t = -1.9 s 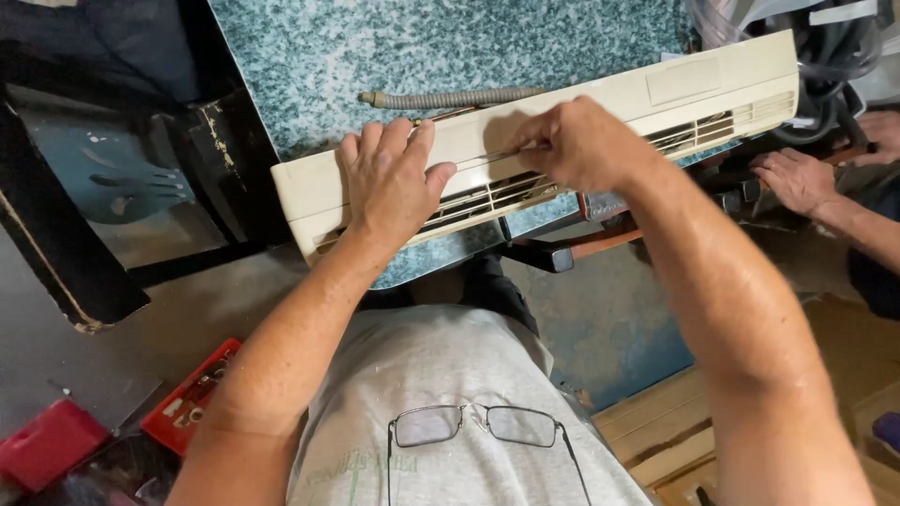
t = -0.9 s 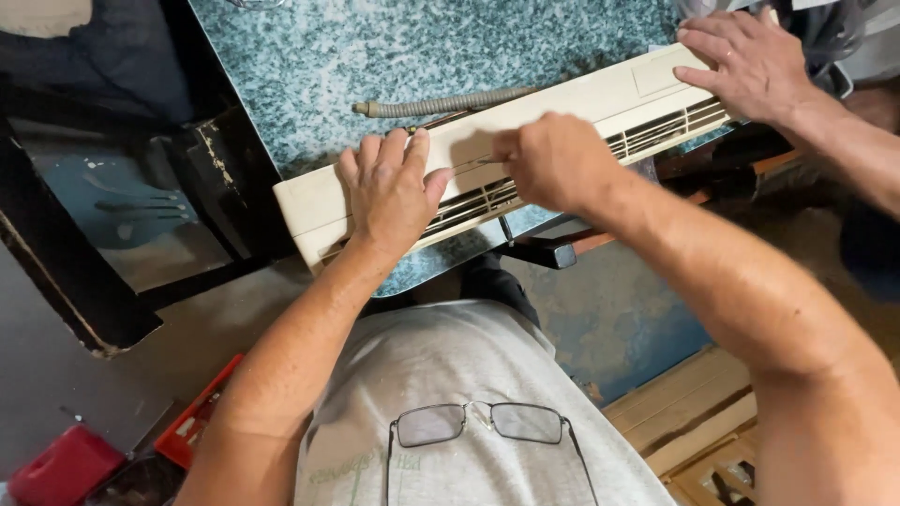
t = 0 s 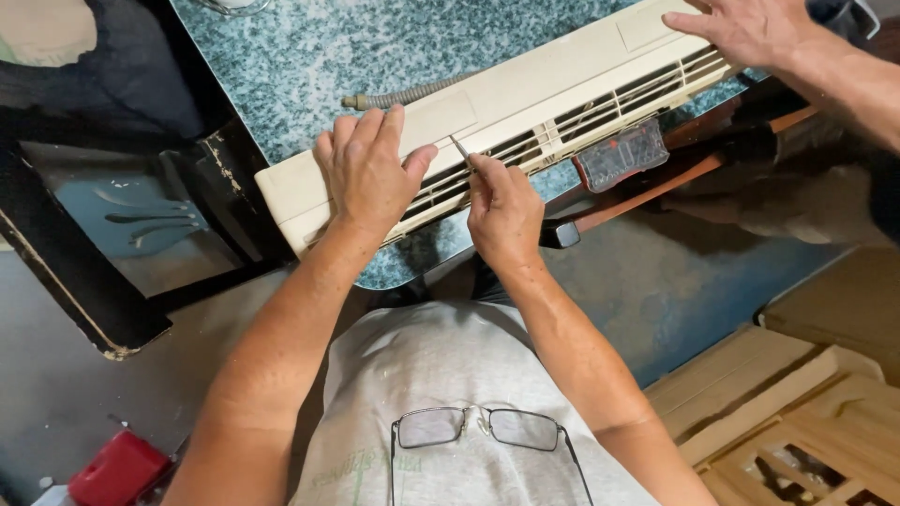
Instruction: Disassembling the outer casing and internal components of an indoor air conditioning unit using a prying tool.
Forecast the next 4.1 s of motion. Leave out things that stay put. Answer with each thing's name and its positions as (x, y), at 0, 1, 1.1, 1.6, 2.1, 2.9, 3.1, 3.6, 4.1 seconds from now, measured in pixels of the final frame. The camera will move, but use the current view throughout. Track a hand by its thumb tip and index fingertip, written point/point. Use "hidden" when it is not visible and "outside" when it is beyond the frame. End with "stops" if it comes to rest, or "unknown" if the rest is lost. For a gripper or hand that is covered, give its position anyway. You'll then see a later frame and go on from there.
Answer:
cream indoor air conditioner unit: (513, 124) (501, 128) (498, 126) (496, 117) (501, 103) (496, 101) (478, 89) (476, 81) (473, 80)
thin metal prying tool: (465, 155) (485, 134) (477, 129) (459, 122) (478, 142) (498, 142) (488, 113) (470, 90) (469, 99)
left hand: (436, 153)/(396, 109) (433, 150)/(399, 111) (430, 150)/(397, 110) (433, 151)/(398, 114) (415, 169)/(369, 78) (426, 176)/(399, 122) (420, 148)/(409, 144) stops
right hand: (478, 177)/(473, 157) (485, 141)/(475, 137) (490, 128)/(476, 125) (476, 98)/(467, 122) (491, 155)/(478, 146) (508, 159)/(507, 141) (490, 117)/(491, 113) (489, 89)/(464, 81) (494, 96)/(475, 92)

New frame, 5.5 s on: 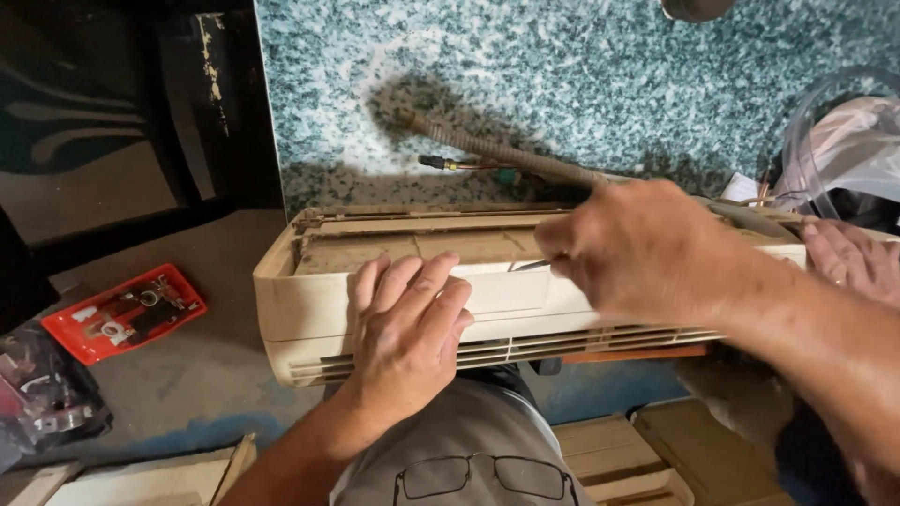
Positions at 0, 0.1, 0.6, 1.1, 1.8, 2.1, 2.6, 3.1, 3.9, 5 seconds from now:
cream indoor air conditioner unit: (562, 284) (562, 280) (548, 247) (544, 255) (592, 274) (601, 279) (601, 279) (599, 280) (573, 328) (537, 353)
thin metal prying tool: (539, 264) (542, 259) (665, 226) (661, 246) (610, 222) (607, 217) (591, 211) (590, 206) (468, 335) (354, 357)
left hand: (469, 300)/(460, 293) (470, 307)/(460, 297) (466, 303)/(460, 311) (476, 302)/(469, 292) (530, 275)/(492, 271) (521, 272)/(491, 245) (530, 263)/(481, 232) (492, 226)/(467, 226) (320, 361)/(267, 321) (321, 354)/(273, 318)
right hand: (581, 253)/(583, 284) (559, 252)/(561, 268) (653, 248)/(639, 242) (627, 256)/(644, 265) (592, 234)/(617, 236) (592, 227)/(617, 225) (583, 223)/(610, 217) (582, 224)/(609, 211) (470, 370)/(487, 336) (382, 365)/(392, 367)

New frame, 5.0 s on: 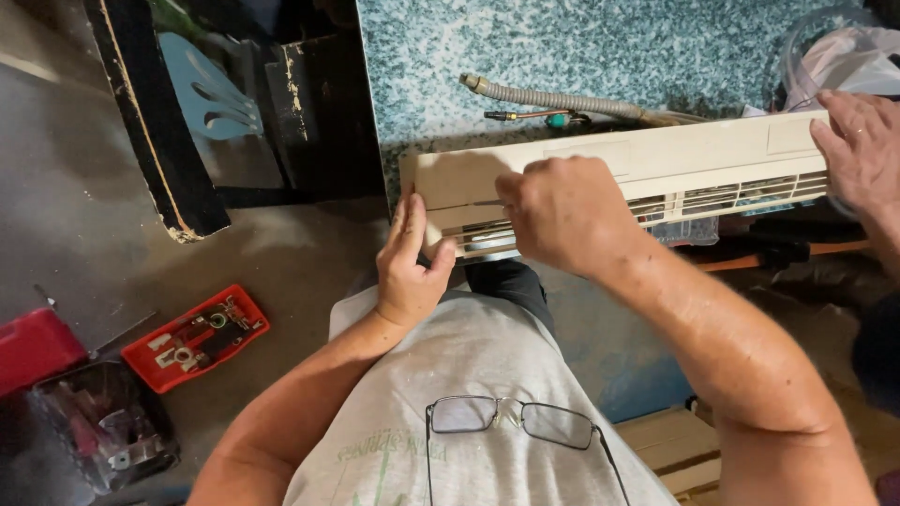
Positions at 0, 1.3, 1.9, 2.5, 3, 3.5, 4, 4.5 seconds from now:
cream indoor air conditioner unit: (640, 180) (631, 173) (638, 177) (659, 190) (652, 183) (638, 181) (643, 168) (659, 162)
thin metal prying tool: (495, 202) (483, 188) (622, 194) (626, 185) (598, 180) (593, 182) (593, 188) (651, 155)
left hand: (449, 238)/(418, 197) (446, 236)/(415, 194) (443, 238)/(412, 194) (445, 240)/(415, 196) (442, 244)/(411, 199) (442, 237)/(410, 194) (443, 225)/(411, 180) (457, 227)/(456, 182)
right hand: (520, 202)/(526, 206) (513, 183)/(519, 188) (635, 199)/(636, 194) (643, 187)/(649, 189) (640, 176)/(621, 182) (633, 189)/(631, 196) (600, 213)/(608, 206) (651, 177)/(649, 155)

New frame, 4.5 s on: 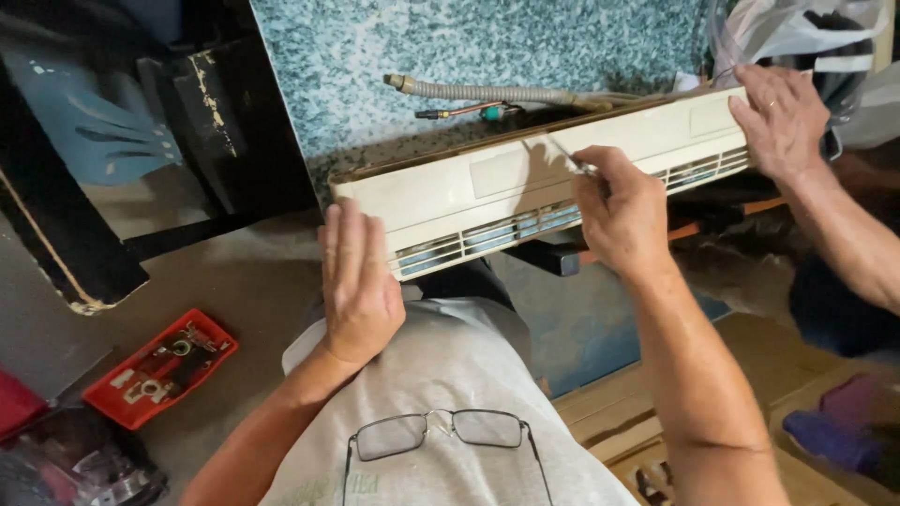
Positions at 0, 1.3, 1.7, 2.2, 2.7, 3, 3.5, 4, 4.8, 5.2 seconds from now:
cream indoor air conditioner unit: (577, 176) (576, 165) (576, 165) (579, 152) (579, 154) (578, 150) (577, 150) (579, 152) (595, 140) (597, 150)
thin metal prying tool: (574, 162) (518, 125) (512, 135) hidden hidden hidden hidden hidden (533, 61) (588, 115)
small rectangular cream plastic cover: (509, 170) (509, 170) (509, 170) (509, 170) (509, 170) (509, 170) (509, 170) (536, 176) (508, 181) (431, 119)
left hand: (388, 259)/(378, 218) (517, 186)/(497, 164) (522, 199)/(500, 171) (534, 181)/(503, 151) (543, 172)/(504, 155) (541, 162)/(502, 157) (544, 161)/(504, 161) (545, 177)/(505, 163) (531, 162)/(522, 168) (429, 127)/(420, 134)
right hand: (577, 182)/(572, 161) (524, 106)/(512, 115) (509, 129)/(508, 134) (493, 158)/(504, 165) (481, 171)/(492, 178) (482, 169)/(499, 171) (478, 171)/(502, 165) (483, 156)/(506, 150) (522, 23)/(562, 42) (734, 25)/(734, 72)

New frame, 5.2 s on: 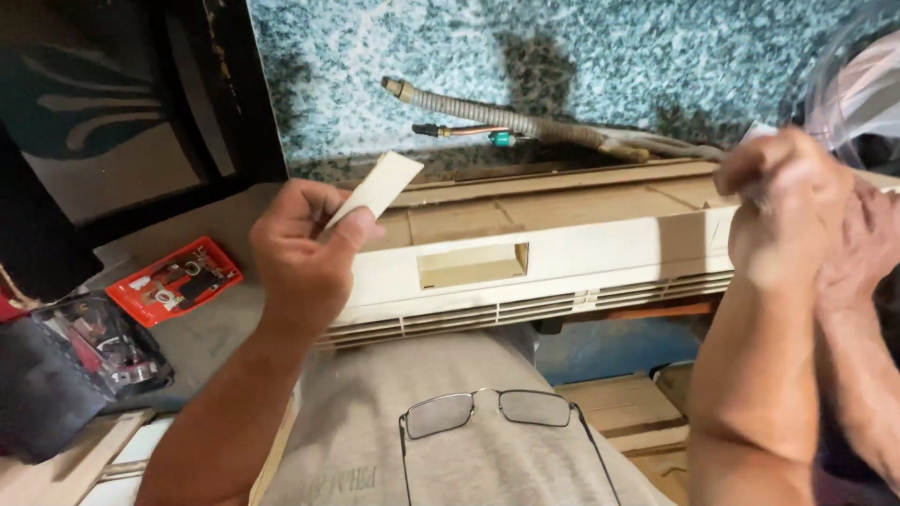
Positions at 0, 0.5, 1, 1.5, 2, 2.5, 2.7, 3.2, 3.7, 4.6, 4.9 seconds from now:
cream indoor air conditioner unit: (577, 250) (587, 250) (600, 267) (558, 266) (450, 269) (429, 218) (436, 211) (496, 208) (557, 238) (558, 241) (549, 239)
thin metal prying tool: (578, 206) (636, 286) (642, 286) (645, 279) (534, 334) (513, 319) (504, 336) (502, 382) (584, 342) (587, 344) (591, 344)
small rectangular cream plastic cover: (375, 194) (377, 206) (362, 212) (365, 215) (355, 222) (355, 218) (359, 221) (369, 230) (374, 233) (363, 138) (370, 134)
left hand: (364, 212)/(348, 222) (367, 228)/(351, 229) (357, 219)/(343, 217) (357, 245)/(329, 189) (352, 256)/(326, 202) (343, 256)/(329, 207) (343, 257)/(331, 215) (356, 265)/(333, 217) (358, 262)/(339, 221) (343, 132)/(343, 134) (348, 134)/(342, 123)
right hand: (780, 163)/(765, 213) (629, 295)/(689, 272) (598, 289)/(676, 257) (605, 291)/(671, 255) (532, 277)/(540, 268) (529, 275)/(520, 242) (502, 279)/(504, 262) (488, 342)/(478, 330) (566, 312)/(575, 305) stops

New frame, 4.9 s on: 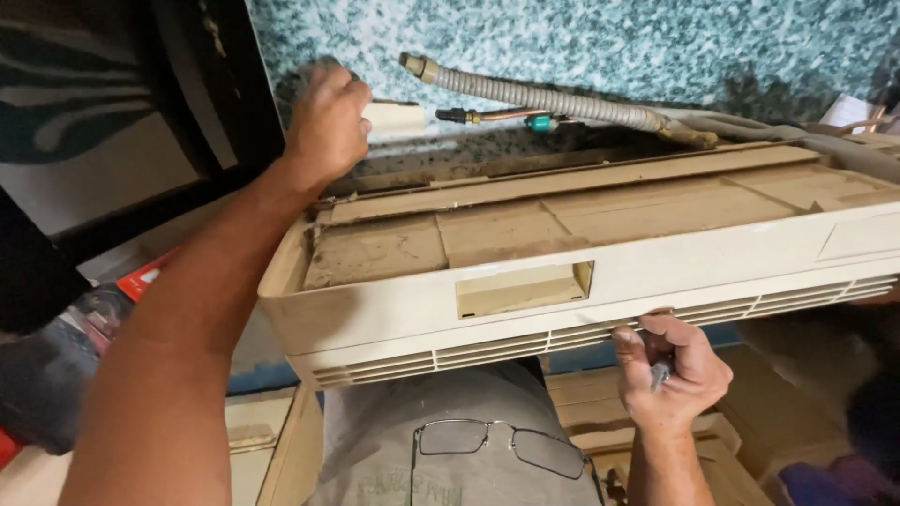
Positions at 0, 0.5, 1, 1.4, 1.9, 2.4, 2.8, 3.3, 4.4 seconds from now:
cream indoor air conditioner unit: (612, 253) (598, 254) (603, 252) (593, 255) (620, 268) (627, 295) (628, 282) (645, 272) (636, 257)
thin metal prying tool: (658, 374) (667, 370) (666, 366) (666, 364) (648, 339) (640, 331) (647, 326) (656, 328) (639, 320)
small rectangular cream plastic cover: (388, 121) (386, 121) (389, 126) (377, 125) (364, 120) stops
left hand: (363, 122)/(356, 110) (364, 118)/(374, 116) (361, 111)/(369, 117) (362, 119)/(358, 107) (422, 169)/(401, 127) (492, 242)/(479, 240) (525, 227)/(484, 235) (533, 238)/(504, 218) (472, 270)/(445, 265)
right hand: (628, 327)/(642, 327) (634, 321)/(651, 323) (630, 321)/(651, 320) (625, 327)/(648, 324) (628, 309)/(641, 312) (625, 304)/(643, 311) (629, 303)/(645, 308) (627, 299)/(648, 304) (610, 310)/(640, 305)

